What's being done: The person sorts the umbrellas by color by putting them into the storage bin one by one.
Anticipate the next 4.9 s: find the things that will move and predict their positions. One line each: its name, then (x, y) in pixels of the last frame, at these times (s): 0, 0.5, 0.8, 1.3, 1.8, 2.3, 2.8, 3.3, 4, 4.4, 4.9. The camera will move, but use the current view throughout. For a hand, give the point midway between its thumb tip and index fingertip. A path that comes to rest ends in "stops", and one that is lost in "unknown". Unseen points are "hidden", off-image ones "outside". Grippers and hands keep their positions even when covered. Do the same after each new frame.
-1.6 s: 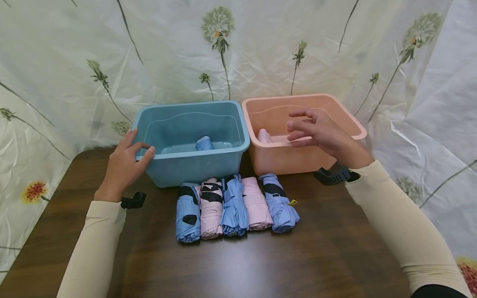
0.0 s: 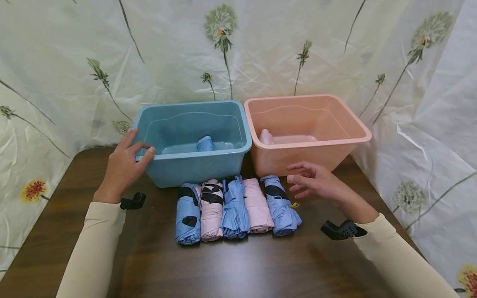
right hand: (296, 173) (296, 179) (295, 183) (292, 188) (289, 191) (286, 191) (284, 192) (283, 192) (286, 191) (289, 192) (295, 191)

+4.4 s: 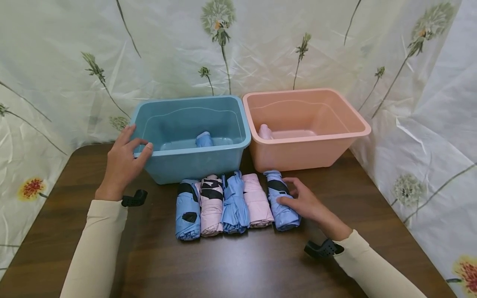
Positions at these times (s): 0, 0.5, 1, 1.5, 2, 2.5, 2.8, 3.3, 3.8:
light blue folded umbrella with black patch: (282, 200) (287, 199) (290, 198) (291, 197) (292, 197) (293, 195) (294, 193) (291, 188) (286, 178)
right hand: (288, 187) (294, 186) (297, 184) (298, 184) (299, 183) (300, 182) (302, 181) (299, 174) (295, 164)

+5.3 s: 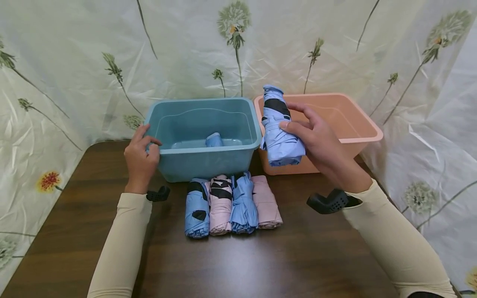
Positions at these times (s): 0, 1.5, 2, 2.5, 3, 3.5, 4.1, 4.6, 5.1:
light blue folded umbrella with black patch: (279, 127) (252, 108) (250, 109) (247, 111) (247, 112) (245, 115) (227, 141) stops
right hand: (290, 116) (264, 98) (261, 99) (260, 101) (258, 103) (255, 104) (254, 105) (258, 107) (269, 116)

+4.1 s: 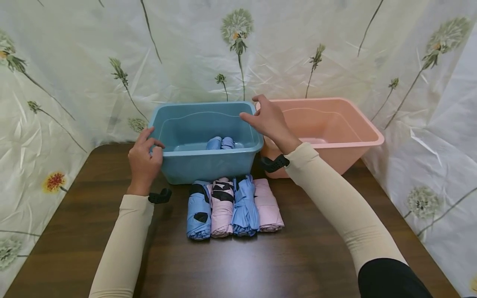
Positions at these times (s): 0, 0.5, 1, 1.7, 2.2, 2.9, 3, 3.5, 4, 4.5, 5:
right hand: (255, 109) (260, 110) (270, 119) (283, 133) (292, 145) (295, 161) (295, 163) (290, 173) (285, 179) (282, 183) (281, 187)

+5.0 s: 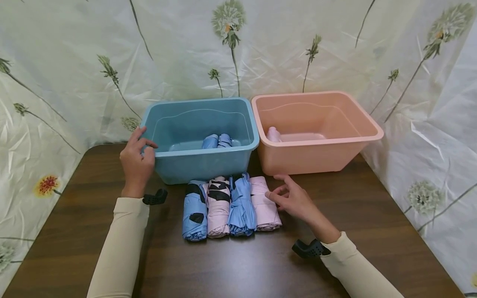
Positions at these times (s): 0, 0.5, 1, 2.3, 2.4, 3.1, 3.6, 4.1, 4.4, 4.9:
plain pink folded umbrella: (265, 204) (265, 204) (263, 204) (261, 205) (261, 205) (261, 204) (263, 204) (266, 200) (268, 198) (272, 197)
right hand: (278, 185) (275, 188) (275, 187) (264, 194) (264, 194) (264, 194) (266, 193) (270, 189) (272, 189) (275, 188)

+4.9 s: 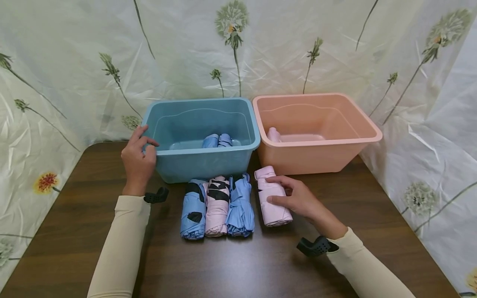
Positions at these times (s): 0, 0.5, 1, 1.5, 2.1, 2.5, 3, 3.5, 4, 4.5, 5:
plain pink folded umbrella: (273, 196) (281, 195) (292, 194) (303, 190) (313, 181) (319, 171) (327, 156) (329, 141) (325, 128) (323, 120) (319, 115)
right hand: (276, 188) (284, 187) (295, 186) (306, 182) (315, 171) (321, 161) (328, 146) (330, 131) (327, 119) (325, 111) (322, 106)

